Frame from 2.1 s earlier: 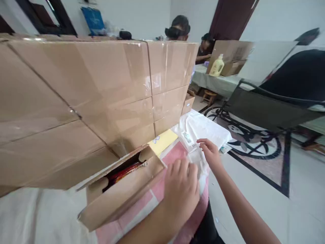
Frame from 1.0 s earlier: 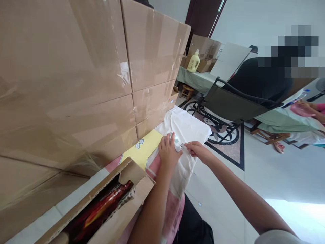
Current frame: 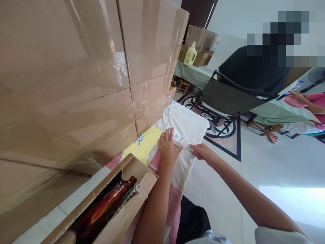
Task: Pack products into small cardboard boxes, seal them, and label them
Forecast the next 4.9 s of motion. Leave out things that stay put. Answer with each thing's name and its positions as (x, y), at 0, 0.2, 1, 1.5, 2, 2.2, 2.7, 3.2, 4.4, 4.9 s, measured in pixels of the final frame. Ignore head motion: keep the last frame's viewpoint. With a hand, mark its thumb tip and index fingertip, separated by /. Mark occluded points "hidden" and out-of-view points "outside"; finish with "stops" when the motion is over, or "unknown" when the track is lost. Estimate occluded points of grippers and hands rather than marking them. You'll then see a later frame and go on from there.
strip of clear tape: (186, 144) (187, 144) (195, 151) (196, 155) (192, 158) (192, 158) (192, 158) (193, 160) hidden hidden
left hand: (180, 144)/(172, 129) (179, 143)/(172, 128) (179, 144)/(172, 129) (179, 141)/(173, 129) (181, 140)/(172, 128) (182, 140)/(172, 129) (180, 140)/(170, 128) (181, 141)/(170, 128) (182, 142)/(170, 129) (199, 158)/(189, 141)
right hand: (187, 145)/(198, 152) (189, 145)/(201, 153) (205, 158)/(218, 168) (204, 161)/(214, 172) (197, 165)/(207, 175) (196, 166)/(206, 174) (195, 165)/(205, 174) (196, 165)/(205, 174) (215, 185)/(213, 188) unknown

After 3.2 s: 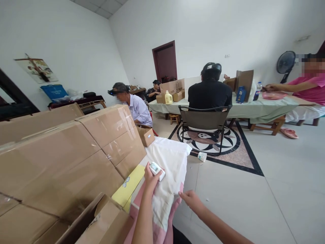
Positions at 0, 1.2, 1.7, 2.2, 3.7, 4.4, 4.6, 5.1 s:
strip of clear tape: (173, 186) hidden hidden hidden hidden outside outside outside
left hand: (159, 171)/(149, 162) (160, 172)/(149, 162) (166, 182)/(157, 169) outside outside outside outside outside
right hand: (177, 192)/(188, 200) (191, 208)/(200, 215) unknown

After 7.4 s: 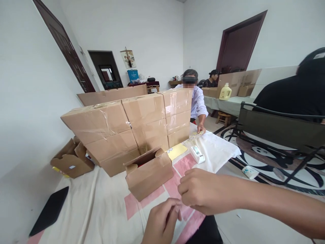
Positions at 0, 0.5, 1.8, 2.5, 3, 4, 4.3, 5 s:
small cardboard box with red product: (149, 173) (149, 173) (149, 168) (150, 168) (152, 168) (157, 171) stops
strip of clear tape: (181, 201) (164, 192) (153, 164) (153, 164) (153, 166) (156, 165) stops
left hand: (177, 206)/(182, 214) (150, 191)/(153, 197) (149, 154)/(147, 158) (150, 154)/(145, 157) (151, 160)/(150, 160) (149, 149)/(148, 156) (148, 161)/(156, 157) (151, 157)/(152, 161)

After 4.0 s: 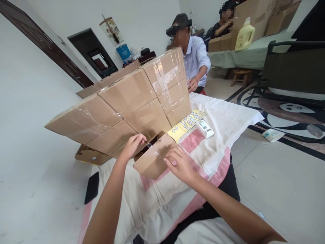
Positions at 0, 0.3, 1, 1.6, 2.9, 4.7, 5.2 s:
small cardboard box with red product: (155, 156) (154, 156) (154, 155) (149, 153) (148, 152) (178, 161) (238, 97)
strip of clear tape: (154, 150) (153, 147) (154, 148) (148, 149) (149, 149) (172, 163) hidden
left hand: (145, 136)/(146, 141) (145, 147)/(153, 142) (145, 144)/(149, 147) (138, 143)/(141, 145) (150, 145)/(146, 150) (164, 146)/(164, 157) unknown
right hand: (166, 157)/(165, 157) (162, 144)/(158, 136) (161, 150)/(156, 143) (155, 150)/(153, 142) (155, 151)/(151, 144) (199, 179)/(189, 154) (243, 99)/(260, 89)

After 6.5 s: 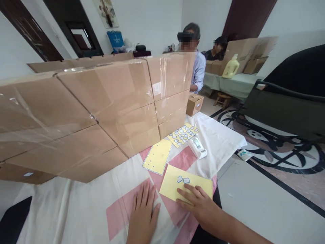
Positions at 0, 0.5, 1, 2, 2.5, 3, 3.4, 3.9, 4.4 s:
yellow sheet with a few labels: (186, 185) (246, 108) (192, 94) hidden hidden hidden hidden hidden hidden
small open cardboard box: (25, 174) hidden hidden (21, 160) outside (145, 215) (142, 241) (146, 230) (151, 233)
yellow product carton: hidden hidden hidden outside (61, 181) (129, 178) (114, 206) (113, 174) (138, 220)
right hand: (195, 211)/(176, 201) (254, 114)/(248, 105) (193, 97)/(190, 93) (35, 178)/(51, 162) outside outside (150, 168)/(145, 165) (134, 166)/(127, 157) (166, 200)/(158, 196)

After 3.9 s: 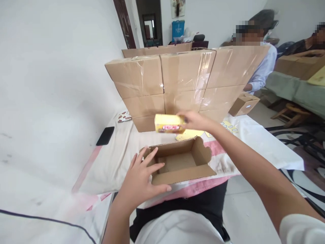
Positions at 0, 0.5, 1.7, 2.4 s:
small open cardboard box: (179, 161) (180, 166) (183, 169) (181, 163)
yellow product carton: (170, 123) (180, 149) (178, 160) (181, 153)
left hand: (168, 189)/(165, 165) (165, 194)/(161, 167) (166, 203)/(158, 180) (169, 188)/(163, 162)
right hand: (179, 127)/(176, 120) (197, 151)/(193, 146) (192, 159)/(191, 159) (210, 161)/(206, 147)

